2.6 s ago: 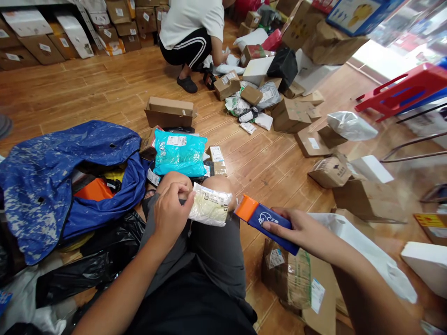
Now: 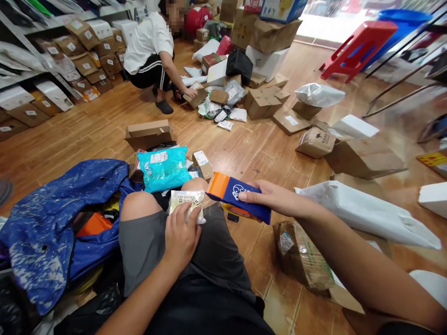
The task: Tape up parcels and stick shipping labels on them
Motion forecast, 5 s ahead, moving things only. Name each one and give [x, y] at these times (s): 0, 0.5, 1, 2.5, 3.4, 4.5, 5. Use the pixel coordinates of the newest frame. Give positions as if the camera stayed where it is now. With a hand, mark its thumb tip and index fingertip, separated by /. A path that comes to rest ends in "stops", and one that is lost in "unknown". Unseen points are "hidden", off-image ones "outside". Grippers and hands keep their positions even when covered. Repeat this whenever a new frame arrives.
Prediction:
small white and yellow plastic parcel: [187, 204] [165, 201] [162, 213] [160, 225] [132, 219] [191, 206] [167, 186]
blue and orange tape dispenser: [239, 196] [202, 175] [188, 176] [211, 202] [204, 205] [182, 153] [223, 194]
left hand: [193, 221]/[199, 207] [155, 201]/[150, 191] [151, 214]/[156, 207] [158, 203]/[157, 210] [127, 212]/[128, 206] [180, 195]/[173, 188] [163, 178]/[162, 173]
right hand: [236, 195]/[234, 203] [174, 168]/[192, 194] [126, 179]/[149, 194] [163, 227]/[176, 231] [169, 217]/[183, 215] [177, 158]/[190, 155] unknown

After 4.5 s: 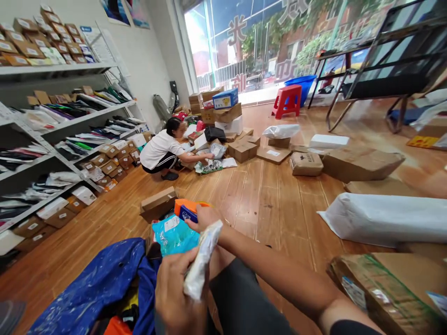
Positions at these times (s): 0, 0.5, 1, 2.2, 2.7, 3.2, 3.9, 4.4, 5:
small white and yellow plastic parcel: [203, 259] [183, 249] [190, 248] hidden [191, 242] [191, 256] [190, 249] [189, 258] [188, 263]
blue and orange tape dispenser: [190, 212] [245, 251] [332, 314] stops
white shipping label with blue strip: hidden [252, 240] [252, 240] [252, 240] [252, 240] [251, 241] [250, 247] [248, 240] [246, 230]
left hand: [192, 251]/[186, 246] [178, 242]/[176, 238] [177, 239]/[181, 242] unknown

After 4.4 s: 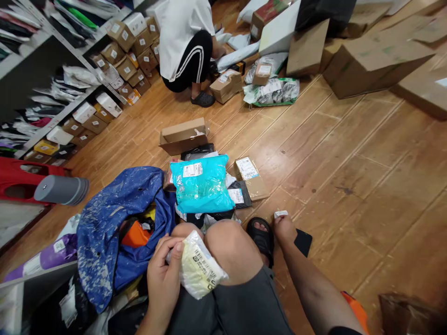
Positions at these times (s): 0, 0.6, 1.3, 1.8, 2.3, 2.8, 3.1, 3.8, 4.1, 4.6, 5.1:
small white and yellow plastic parcel: [199, 266] [197, 264] [184, 315] [202, 308] [187, 312] [185, 331] [195, 299] [180, 311] stops
white shipping label with blue strip: [281, 214] [316, 255] outside [247, 317] outside outside [231, 326] outside outside [192, 314] outside
left hand: [180, 241]/[184, 241] [207, 283]/[200, 251] [176, 285]/[185, 245] [181, 271]/[184, 284] [177, 297]/[182, 272] [163, 298]/[176, 299] [176, 264]/[180, 256] outside/[186, 329] [187, 282]/[189, 276] [190, 266]/[190, 268] outside/[160, 314]
right hand: [274, 213]/[279, 213] [297, 232]/[286, 221] outside/[198, 328] [216, 276]/[230, 274] [204, 296]/[213, 279] [205, 318]/[222, 293] [209, 270]/[220, 257] outside outside/[195, 333] outside/[195, 326] outside

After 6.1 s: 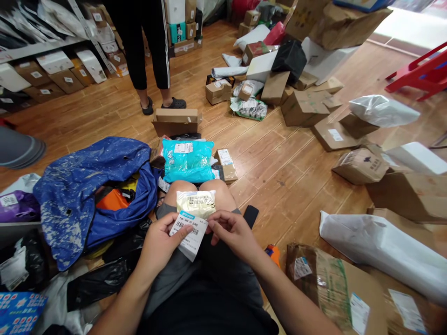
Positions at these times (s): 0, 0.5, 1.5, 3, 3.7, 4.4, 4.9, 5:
white shipping label with blue strip: [189, 234] [189, 235] [208, 238] [194, 214] [196, 212] stops
left hand: [193, 225]/[190, 224] [194, 227]/[190, 224] [183, 210]/[182, 207] [205, 189]/[202, 171] [207, 185]/[202, 171] [206, 185]/[203, 172] stops
right hand: [208, 221]/[206, 224] [206, 223]/[208, 228] [210, 227]/[214, 231] [201, 233]/[194, 249] [203, 230]/[194, 245] [201, 229]/[190, 238] [202, 229]/[192, 240] [202, 228]/[193, 241]

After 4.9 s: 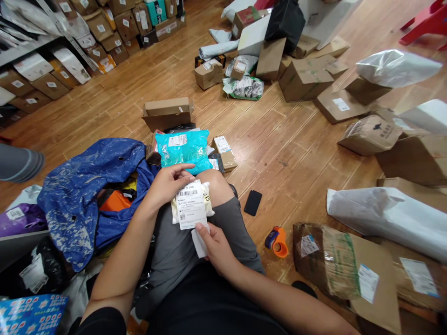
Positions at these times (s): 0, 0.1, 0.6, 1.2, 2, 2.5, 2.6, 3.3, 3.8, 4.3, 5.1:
small white and yellow plastic parcel: [193, 204] [193, 204] [192, 203] [189, 204] [176, 205] [169, 198] [166, 198] [163, 209] [168, 201] [172, 204] [166, 217]
white shipping label with blue strip: [191, 205] [191, 205] [190, 204] [189, 205] [178, 204] [173, 197] [169, 196] [165, 206] [171, 198] [172, 202] [168, 216]
white label backing paper: [199, 243] [199, 243] [199, 241] [197, 239] [190, 238] [185, 236] [184, 239] [197, 230] [191, 223] [195, 230] [191, 226]
left hand: [198, 177]/[196, 166] [198, 179]/[197, 167] [198, 182]/[201, 176] [191, 187]/[195, 189] [164, 195]/[176, 181] [158, 192]/[161, 177] [155, 191]/[159, 176] [156, 200]/[160, 177] [166, 212]/[162, 189] [163, 219]/[169, 212] [160, 202]/[160, 194]
right hand: [197, 223]/[190, 234] [197, 223]/[192, 235] [195, 219]/[191, 230] [193, 219]/[188, 217] [186, 221]/[182, 218] [179, 219]/[178, 206] [182, 222]/[178, 214] [182, 227]/[190, 172] [175, 214]/[178, 190] [183, 221]/[177, 202] [177, 207]/[180, 194]

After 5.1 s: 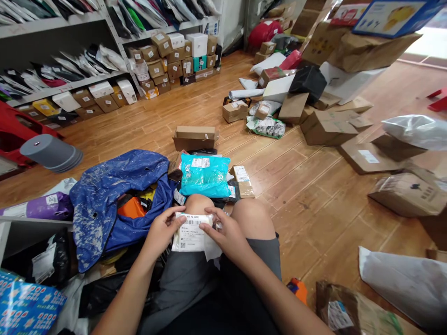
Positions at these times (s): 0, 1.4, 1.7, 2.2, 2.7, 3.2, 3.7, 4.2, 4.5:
small white and yellow plastic parcel: [192, 233] [200, 254] [199, 253] [200, 247] [199, 242] [193, 242] [193, 242] [193, 247] [192, 252]
white shipping label with blue strip: [191, 233] [199, 252] [198, 251] [200, 246] [199, 243] [193, 242] [194, 242] [194, 247] [194, 252]
white label backing paper: [212, 248] [218, 280] [222, 278] [216, 262] [212, 256] [210, 252] [215, 253] [219, 259] [219, 259]
left hand: [188, 217]/[186, 209] [187, 239]/[187, 246] [188, 239]/[188, 243] [187, 239]/[191, 241] [183, 240]/[187, 240] [190, 225]/[185, 227] [187, 227]/[195, 223] [190, 232]/[193, 228] [190, 233]/[194, 229]
right hand: [201, 225]/[204, 213] [201, 258]/[200, 252] [208, 248]/[204, 253] [214, 246]/[211, 248] [211, 243]/[209, 246] [208, 227]/[207, 231] [207, 231]/[198, 226] [202, 237]/[198, 231] [203, 238]/[201, 237]

